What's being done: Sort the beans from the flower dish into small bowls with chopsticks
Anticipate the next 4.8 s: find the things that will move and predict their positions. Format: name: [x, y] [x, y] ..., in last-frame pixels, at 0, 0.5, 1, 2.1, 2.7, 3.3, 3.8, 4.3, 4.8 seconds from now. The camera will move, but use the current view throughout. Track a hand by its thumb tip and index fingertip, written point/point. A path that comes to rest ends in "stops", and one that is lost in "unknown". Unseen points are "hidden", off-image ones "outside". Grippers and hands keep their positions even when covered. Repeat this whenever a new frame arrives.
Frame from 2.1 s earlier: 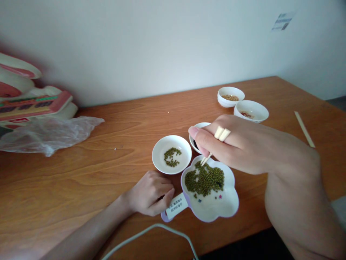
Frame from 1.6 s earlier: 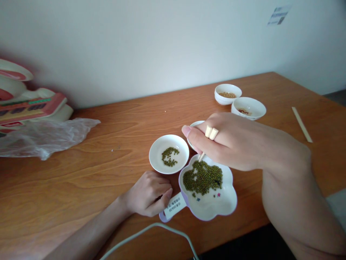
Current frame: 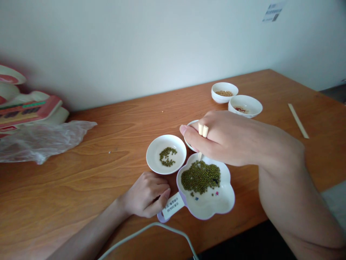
pair of wooden chopsticks: [202, 136] [199, 138] [195, 136] [194, 138] [197, 139] [194, 140] [199, 139] [239, 153] [246, 193]
right hand: [183, 129]/[206, 150] [181, 133]/[204, 154] [179, 132]/[199, 154] [175, 133]/[204, 154] [174, 135]/[207, 157] [173, 136]/[204, 158] [178, 133]/[206, 158] [231, 136]/[233, 158] [285, 192]/[248, 193]

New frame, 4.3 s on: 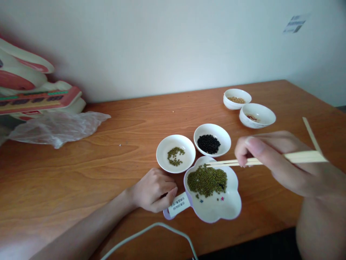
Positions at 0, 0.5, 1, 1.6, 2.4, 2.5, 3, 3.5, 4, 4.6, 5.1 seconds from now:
pair of wooden chopsticks: [255, 161] [254, 202] [261, 203] [247, 146] [239, 177] [234, 182] [214, 176] [189, 147] [196, 153] [197, 155] [199, 148]
flower-shaped dish with handle: [212, 189] [212, 189] [212, 189] [210, 189] [191, 210] [188, 212] [180, 195] [180, 189] [181, 186] stops
left hand: [175, 192]/[166, 199] [176, 192]/[167, 199] [175, 192]/[167, 198] [177, 200]/[166, 200] [148, 214]/[136, 222] [144, 214]/[131, 224] [141, 195]/[131, 205] [148, 167]/[139, 176] [149, 163]/[142, 173] stops
right hand: [249, 144]/[247, 165] [296, 206]/[255, 203] [307, 203]/[258, 204] [230, 124]/[241, 156] [240, 160]/[232, 182] [234, 166]/[226, 185] [215, 166]/[208, 180] [170, 129]/[190, 152] [177, 148]/[194, 162] [174, 152]/[198, 164] [173, 144]/[197, 160]

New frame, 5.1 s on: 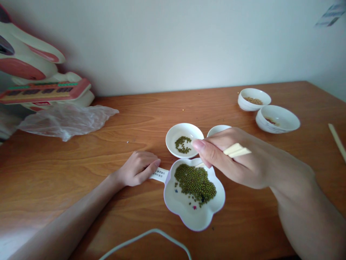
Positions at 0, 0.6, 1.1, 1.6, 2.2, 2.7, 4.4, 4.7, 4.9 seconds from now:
pair of wooden chopsticks: [224, 155] [225, 151] [229, 156] [230, 158] [232, 162] [230, 161] [265, 138] [254, 153] [247, 164]
right hand: [194, 148]/[219, 168] [200, 142]/[213, 163] [201, 148]/[220, 168] unknown

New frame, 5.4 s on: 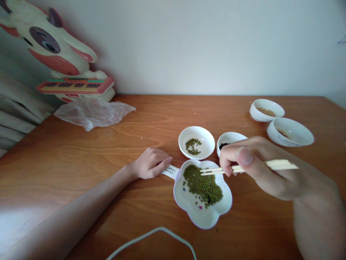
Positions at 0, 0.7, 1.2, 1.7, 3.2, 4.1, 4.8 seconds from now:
pair of wooden chopsticks: [241, 168] [240, 168] [236, 168] [236, 169] hidden [236, 171] [233, 172]
right hand: [236, 157]/[232, 179] [233, 156]/[233, 179] [227, 157]/[230, 178] [228, 156]/[229, 178] unknown

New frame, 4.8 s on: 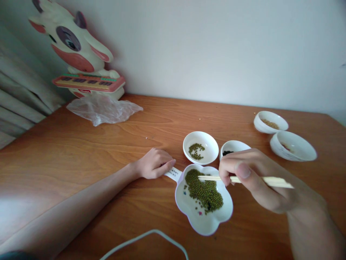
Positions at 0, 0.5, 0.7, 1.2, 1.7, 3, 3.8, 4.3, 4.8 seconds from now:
pair of wooden chopsticks: [239, 180] [239, 178] [239, 177] [238, 177] [238, 178] [257, 174] [237, 176] [241, 178] [239, 178]
right hand: [236, 171]/[233, 190] [234, 166]/[236, 188] [234, 165]/[234, 187] [233, 165]/[231, 188] [234, 165]/[232, 189] [341, 166]/[270, 188] [230, 163]/[230, 183] [243, 167]/[232, 189] [240, 168]/[230, 188]

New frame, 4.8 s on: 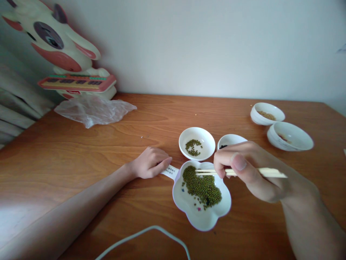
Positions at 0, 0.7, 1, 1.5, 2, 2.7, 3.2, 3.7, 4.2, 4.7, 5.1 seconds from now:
pair of wooden chopsticks: [234, 173] [233, 172] [233, 171] [290, 169] [302, 153] [232, 189] [232, 192] [247, 185] [238, 183] [246, 183] [241, 183]
right hand: [233, 163]/[226, 184] [229, 161]/[228, 183] [227, 161]/[226, 182] [329, 153]/[263, 182] outside/[263, 160] [212, 185]/[235, 196] [207, 186]/[236, 199] [233, 175]/[240, 194] [216, 173]/[234, 191] [225, 170]/[236, 190] [227, 173]/[241, 190]

